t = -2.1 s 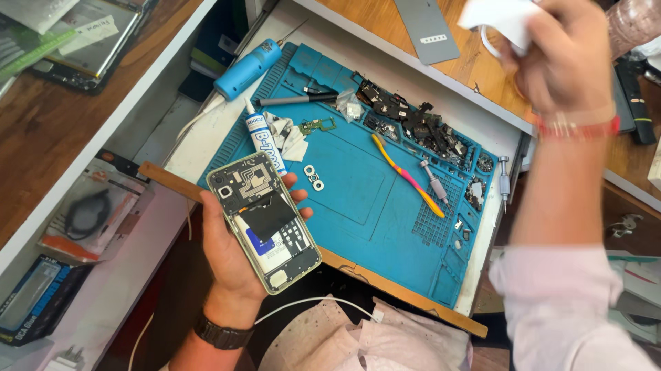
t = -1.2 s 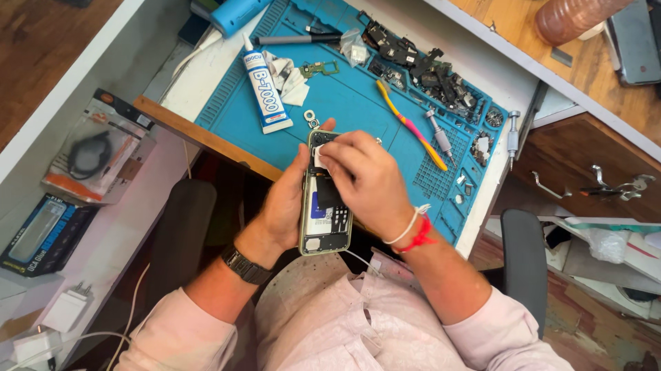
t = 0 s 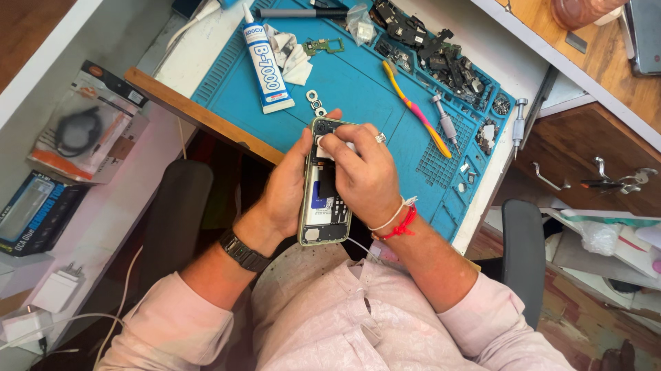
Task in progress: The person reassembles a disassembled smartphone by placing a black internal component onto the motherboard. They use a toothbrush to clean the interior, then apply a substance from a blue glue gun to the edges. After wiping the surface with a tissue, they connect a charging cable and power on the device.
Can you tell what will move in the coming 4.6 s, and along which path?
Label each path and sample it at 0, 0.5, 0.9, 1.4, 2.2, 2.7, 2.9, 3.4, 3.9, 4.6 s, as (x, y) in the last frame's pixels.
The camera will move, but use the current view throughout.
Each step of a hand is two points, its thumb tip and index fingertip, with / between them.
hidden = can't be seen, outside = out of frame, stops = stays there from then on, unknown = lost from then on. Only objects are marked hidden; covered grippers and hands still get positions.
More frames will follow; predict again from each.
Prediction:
smartphone with open back: (326, 185) (326, 185) (325, 189) (330, 190) (328, 193) (326, 192) (327, 192) (363, 232) (410, 289) (385, 227)
white wiping tissue: (326, 147) (345, 148) (330, 132) (366, 155) (334, 145) (334, 146) (336, 150) (487, 155) (490, 177) (449, 170)
left hand: (305, 129)/(341, 116) (307, 131)/(343, 116) (315, 136)/(348, 120) (320, 138)/(356, 125) (315, 136)/(353, 126) (315, 136)/(353, 126) (315, 137)/(353, 127) (341, 170)/(404, 181) (362, 195)/(467, 228) (357, 157)/(399, 171)
right hand: (336, 150)/(324, 137) (345, 145)/(343, 133) (346, 149)/(332, 130) (362, 154)/(363, 143) (340, 147)/(335, 138) (340, 147)/(334, 138) (339, 147)/(336, 140) (504, 145)/(520, 152) (517, 162)/(519, 161) (449, 173)/(449, 167)

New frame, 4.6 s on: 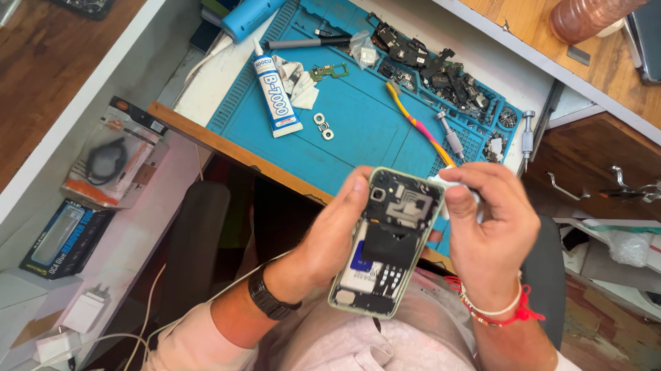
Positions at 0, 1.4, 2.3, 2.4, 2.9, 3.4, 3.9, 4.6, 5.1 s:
smartphone with open back: (387, 242) (426, 231) (351, 217) stops
white wiping tissue: (446, 185) (474, 243) (351, 176) (350, 177) (342, 183) (344, 183) stops
left hand: (357, 177)/(398, 188) (355, 275)/(362, 257) (326, 157)/(363, 154) (325, 157)/(362, 154) (323, 156)/(360, 154) (326, 158)/(361, 154) (328, 158)/(364, 155) stops
right hand: (445, 188)/(446, 182) (478, 209)/(466, 193) (354, 187)/(355, 178) (349, 193)/(347, 182) (351, 197)/(342, 186) (353, 200)/(343, 188) (357, 190)/(356, 182) (357, 189)/(346, 179) (355, 186)/(350, 178)

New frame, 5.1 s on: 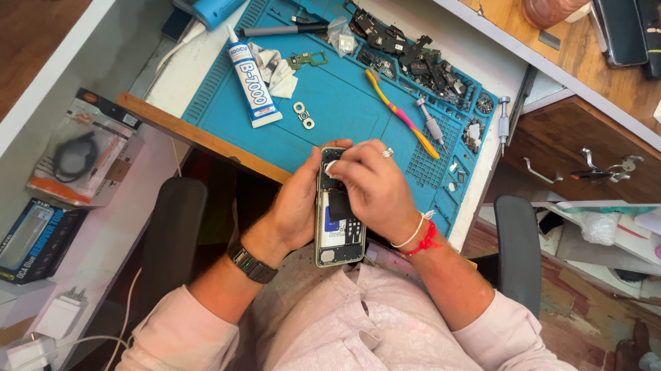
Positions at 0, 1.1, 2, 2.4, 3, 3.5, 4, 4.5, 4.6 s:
white wiping tissue: (333, 168) (376, 95) (374, 101) stops
triple camera lens ring piece: (304, 115) (304, 115) (469, 321) (455, 284) (399, 304) (399, 242) hidden hidden hidden
right hand: (340, 173)/(334, 165) (376, 91)/(368, 71) (433, 273)/(449, 205) (453, 315)/(473, 263) (415, 320)/(404, 307) (399, 257)/(386, 220) (363, 245)/(357, 196) (356, 242)/(352, 191) (355, 241)/(351, 191)

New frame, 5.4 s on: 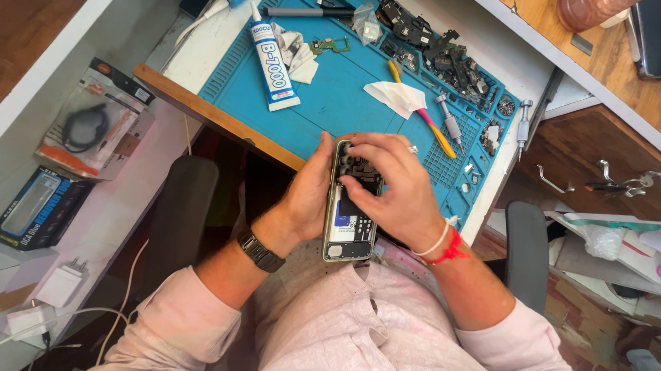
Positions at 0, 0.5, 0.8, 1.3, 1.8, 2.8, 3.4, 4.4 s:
smartphone with open back: (351, 202) (349, 201) (350, 203) (351, 208) (364, 219) (373, 230) (372, 228) (368, 235)
triple camera lens ring piece: (344, 160) (347, 160) (348, 158) (353, 163) (369, 176) (388, 193) (385, 190) (387, 196)
left hand: (323, 133)/(369, 141) (322, 132)/(369, 139) (327, 135)/(369, 139) (336, 147)/(371, 148) (364, 178)/(378, 178) (382, 200)/(386, 203) (381, 203)/(381, 204) (389, 200)/(387, 212)
right hand: (347, 181)/(355, 151) (344, 183)/(350, 159) (347, 177)/(350, 158) (349, 180)/(353, 163) (384, 175)/(385, 160) (403, 180)/(402, 176) (400, 180)/(390, 172) (396, 186)/(395, 189)

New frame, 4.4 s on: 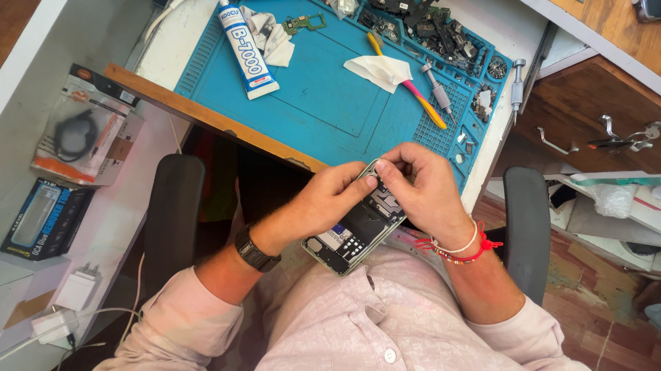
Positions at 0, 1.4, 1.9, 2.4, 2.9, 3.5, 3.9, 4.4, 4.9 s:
smartphone with open back: (357, 218) (349, 184) (350, 158) (367, 150) (364, 148) (371, 130) (371, 126) (382, 92) (365, 96)
triple camera lens ring piece: (373, 177) (336, 135) (326, 123) hidden hidden (300, 95) (311, 97) (324, 99) hidden
left hand: (374, 181)/(375, 193) (332, 135)/(357, 135) (308, 123)/(347, 110) (312, 120)/(324, 87) (313, 92)/(338, 100) (291, 74)/(314, 72) (315, 90)/(329, 71) (317, 92)/(331, 84) (328, 98)/(331, 82)
right hand: (380, 167)/(380, 169) (406, 159)/(396, 129) (333, 197)/(367, 127) (374, 179)/(352, 127) (391, 135)/(342, 128) (401, 114)/(344, 109) (401, 102)/(346, 98) (435, 87)/(365, 80) (401, 97)/(348, 93)

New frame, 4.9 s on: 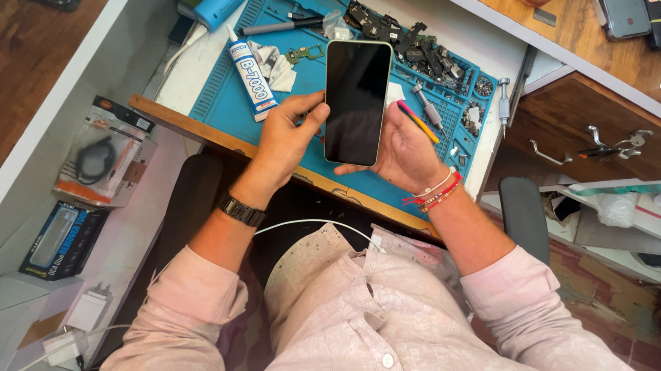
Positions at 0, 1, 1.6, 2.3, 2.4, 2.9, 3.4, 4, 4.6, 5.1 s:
smartphone with open back: (357, 103) (359, 111) (392, 93) (392, 94) (393, 97) (392, 98) (390, 99) (389, 98) (392, 84) (395, 85)
white charging cable: (318, 221) (318, 221) (318, 221) (318, 221) (379, 237) (392, 206) (356, 225) (140, 275) (152, 282) hidden
left hand: (325, 107)/(327, 95) (336, 116)/(337, 110) (304, 103)/(314, 88) (362, 197)/(358, 193) (367, 235)/(367, 232) (377, 222)/(379, 214) (345, 230)/(354, 226) (163, 228)/(168, 222) (135, 144)/(140, 146) unknown
right hand: (388, 100)/(342, 101) (395, 96)/(340, 111) (423, 83)/(368, 91) (428, 80)/(369, 89) (428, 78)/(369, 88) (429, 78)/(370, 88) (429, 75)/(369, 88) (424, 79)/(373, 99) (425, 75)/(369, 91) (429, 73)/(372, 86)

